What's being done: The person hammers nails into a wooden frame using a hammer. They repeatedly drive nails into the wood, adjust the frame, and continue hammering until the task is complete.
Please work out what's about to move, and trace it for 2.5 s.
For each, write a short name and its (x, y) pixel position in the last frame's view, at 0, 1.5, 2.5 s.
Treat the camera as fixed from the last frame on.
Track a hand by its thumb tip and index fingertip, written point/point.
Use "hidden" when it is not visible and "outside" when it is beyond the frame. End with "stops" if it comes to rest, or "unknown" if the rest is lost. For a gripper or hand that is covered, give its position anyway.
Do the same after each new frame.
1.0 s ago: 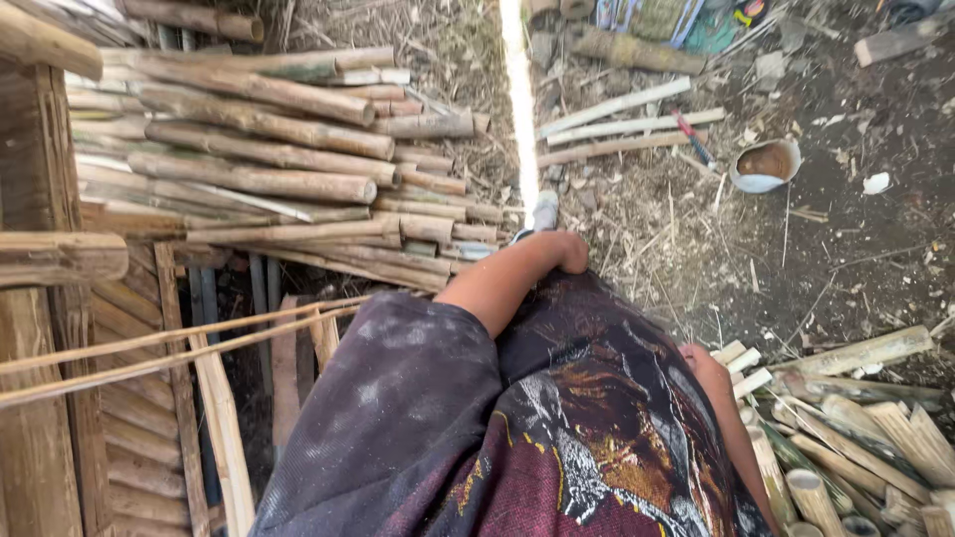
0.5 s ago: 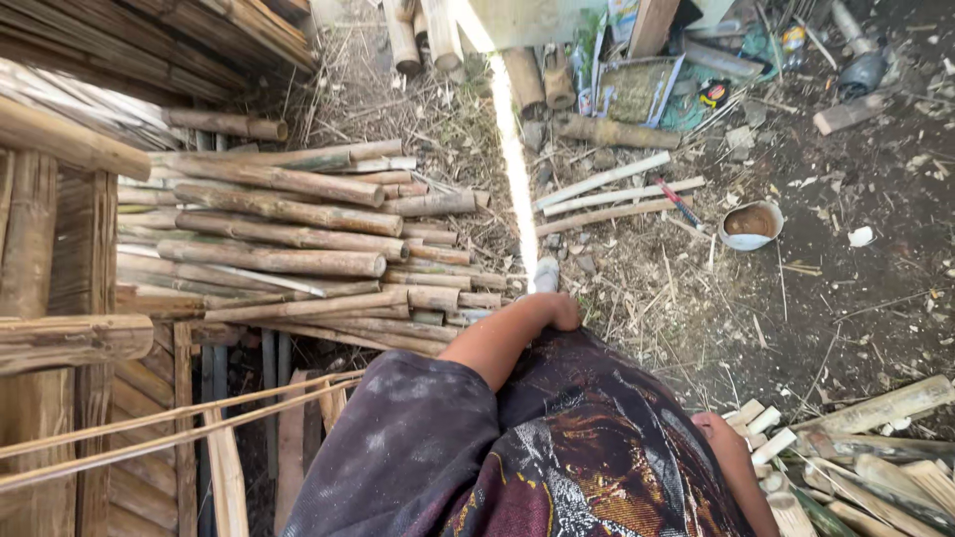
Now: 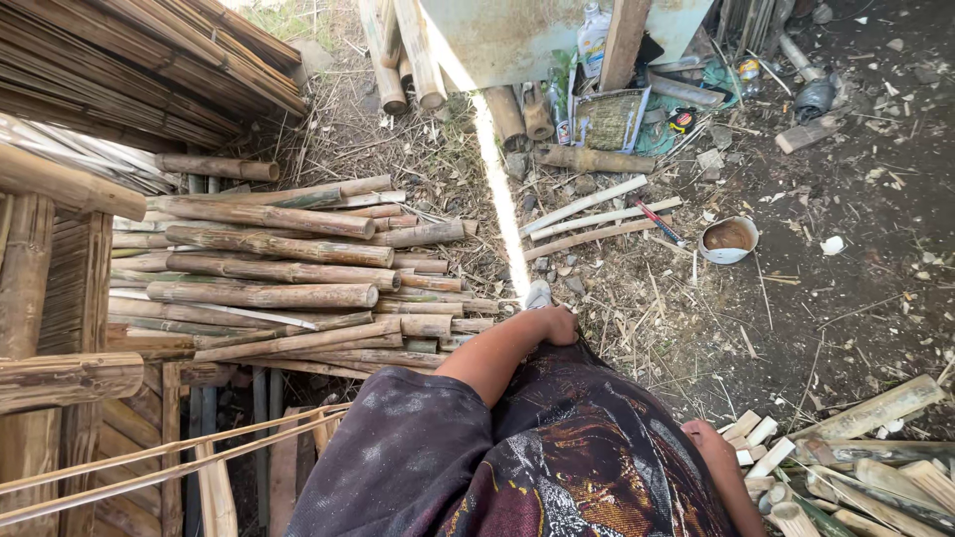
left hand: (583, 339)/(578, 326) (550, 308)/(548, 307) (542, 339)/(540, 337)
right hand: (669, 426)/(677, 422) (615, 380)/(618, 386) (601, 473)/(592, 478)

